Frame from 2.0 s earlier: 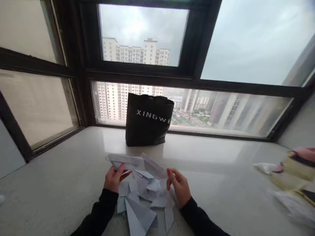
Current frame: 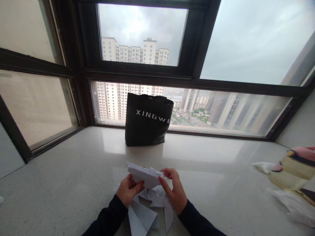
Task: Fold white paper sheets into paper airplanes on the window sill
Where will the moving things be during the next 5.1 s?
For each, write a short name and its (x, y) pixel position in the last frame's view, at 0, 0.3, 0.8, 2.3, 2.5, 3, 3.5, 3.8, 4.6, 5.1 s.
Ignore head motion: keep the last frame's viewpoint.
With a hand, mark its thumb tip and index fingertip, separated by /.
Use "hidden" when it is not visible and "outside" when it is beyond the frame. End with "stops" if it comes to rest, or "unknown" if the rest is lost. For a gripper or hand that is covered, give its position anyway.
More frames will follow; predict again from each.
white paper boat: (145, 176) (146, 175) (145, 175) (170, 167) (177, 178) (183, 185) (182, 184) (180, 175) (172, 160) (173, 160)
left hand: (145, 184)/(142, 171) (144, 183)/(142, 172) (146, 185)/(143, 176) (143, 181)/(144, 173) (147, 182)/(151, 177) (178, 186)/(180, 173) (175, 183)/(173, 182) (168, 173)/(170, 168) (149, 196)/(152, 200) (149, 198)/(151, 203)
right hand: (162, 179)/(161, 174) (159, 181)/(159, 178) (161, 178)/(162, 179) (181, 168)/(181, 170) (190, 179)/(190, 181) (190, 184)/(188, 186) (191, 185)/(187, 184) (185, 174)/(186, 176) (178, 155)/(177, 151) (154, 169)/(153, 173)

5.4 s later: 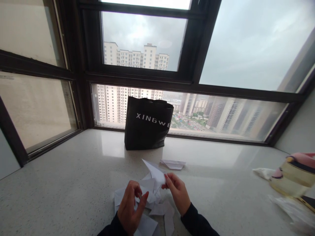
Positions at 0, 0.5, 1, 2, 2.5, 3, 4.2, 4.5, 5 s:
small white paper airplane: (155, 173) (146, 182) (131, 172) (144, 181) hidden hidden hidden hidden hidden
white paper airplane: hidden hidden (147, 187) (151, 189) (150, 189) (152, 190) (163, 207) (177, 174) (178, 177)
left hand: (145, 194)/(143, 197) (141, 188)/(143, 192) (132, 178)/(134, 184) (139, 180)/(148, 201) (143, 186)/(152, 196) (146, 191)/(152, 200) (155, 209)/(158, 231) (147, 193)/(156, 195) (148, 193)/(158, 206)
right hand: (166, 175)/(163, 181) (163, 185)/(158, 183) (156, 194)/(151, 193) (167, 190)/(162, 182) (160, 195)/(154, 186) (158, 190)/(159, 173) (162, 200)/(157, 205) (178, 172)/(181, 179) (180, 174)/(187, 181)

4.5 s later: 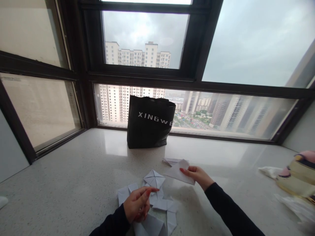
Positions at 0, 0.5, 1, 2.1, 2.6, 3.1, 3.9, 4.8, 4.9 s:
square folded white paper: (154, 179) (154, 179) (154, 179) (151, 170) (135, 170) (118, 166) hidden hidden hidden
square folded white paper: (127, 194) (127, 194) (127, 194) (127, 194) (127, 194) (133, 191) (150, 193) (148, 190) (140, 180)
left hand: (150, 190)/(159, 192) (151, 191)/(161, 203) (149, 190)/(162, 205) (127, 169)/(128, 165) (133, 173)/(121, 158) (118, 168)/(111, 160) (142, 191)/(146, 177) (146, 187)/(142, 171) (139, 179)/(133, 164)
right hand: (181, 170)/(184, 177) (182, 172)/(190, 179) (182, 172)/(188, 173) (165, 173)/(161, 173) (155, 182)/(151, 180) (140, 176)/(145, 177) (158, 181)/(161, 184) (156, 183)/(158, 188) (158, 179)/(157, 182)

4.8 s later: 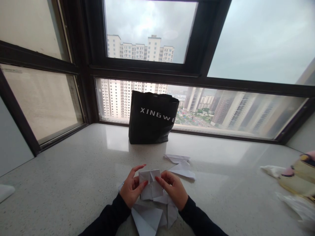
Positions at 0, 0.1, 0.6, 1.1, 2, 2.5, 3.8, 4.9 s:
square folded white paper: (151, 184) (143, 175) (129, 163) (142, 168) (139, 166) hidden hidden hidden
square folded white paper: (153, 189) (153, 189) (151, 187) (156, 185) (157, 175) (153, 181) (186, 187) (186, 189)
V-shaped folded white paper: hidden hidden hidden hidden (143, 194) (143, 194) (143, 194) (153, 194)
left hand: (148, 181)/(143, 166) (141, 173)/(134, 159) (128, 166)/(129, 159) (141, 184)/(143, 165) (137, 175)/(140, 164) (146, 185)/(141, 165) (144, 187)/(151, 180) (146, 195)/(151, 179)
right hand: (157, 178)/(159, 183) (159, 174)/(158, 176) (156, 186)/(158, 173) (160, 191)/(157, 177) (165, 174)/(162, 178) (157, 180)/(157, 181) (188, 182)/(193, 190) (186, 180)/(188, 176)

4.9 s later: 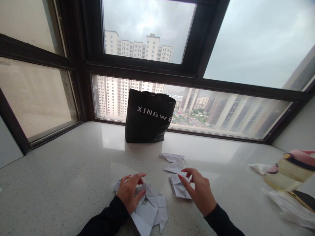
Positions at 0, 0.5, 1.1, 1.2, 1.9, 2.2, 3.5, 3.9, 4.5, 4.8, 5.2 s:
V-shaped folded white paper: (148, 191) (148, 179) (142, 171) (139, 169) (141, 174) hidden hidden hidden hidden hidden hidden
V-shaped folded white paper: (161, 208) (161, 208) (158, 209) (158, 203) (155, 176) (150, 179) (122, 156) (133, 162) (140, 172) (139, 174) (140, 171)
V-shaped folded white paper: (117, 187) (117, 187) (117, 187) (117, 187) (117, 187) (117, 187) (119, 195) (140, 182) (153, 178) (152, 180) (151, 179)
left hand: (141, 193)/(147, 177) (142, 183)/(139, 167) (138, 176)/(134, 176) (136, 173)/(133, 174) (147, 184)/(144, 175) (150, 193)/(149, 177) (125, 162)/(117, 150) (135, 169)/(133, 162) (143, 180)/(144, 176) (146, 183)/(145, 177) (143, 178)/(140, 175)
right hand: (180, 177)/(182, 173) (153, 179)/(152, 179) (163, 211)/(161, 201) (163, 206)/(164, 200) (155, 184)/(155, 185) (153, 187)/(155, 178) (124, 196)/(127, 186) (148, 182)/(150, 185) (156, 176)/(157, 175) (153, 179)/(153, 178) (149, 182)/(153, 183)

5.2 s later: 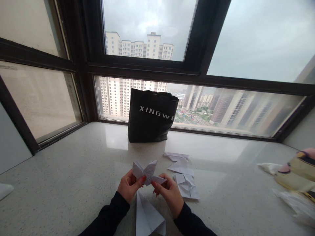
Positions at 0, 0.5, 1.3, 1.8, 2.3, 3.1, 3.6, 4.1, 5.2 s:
large white paper airplane: (149, 217) (149, 217) (149, 217) (149, 217) (149, 217) (149, 217) (148, 222) (155, 211) (181, 167)
V-shaped folded white paper: (155, 179) (158, 174) (148, 180) (149, 183) (149, 183) (195, 217) (194, 217) (193, 213) (193, 213)
left hand: (147, 178)/(144, 174) (148, 181)/(145, 174) (149, 186)/(146, 181) (147, 187)/(148, 183) (148, 187)/(146, 183) (147, 187)/(150, 184) (153, 194)/(147, 199) (148, 185)/(145, 193) (144, 178)/(147, 173)
right hand: (153, 182)/(157, 182) (159, 177)/(160, 177) (152, 186)/(151, 187) (152, 188)/(149, 187) (151, 187)/(152, 189) (202, 224)/(202, 209) (202, 222)/(202, 201) (180, 210)/(176, 193) (184, 163)/(186, 168)

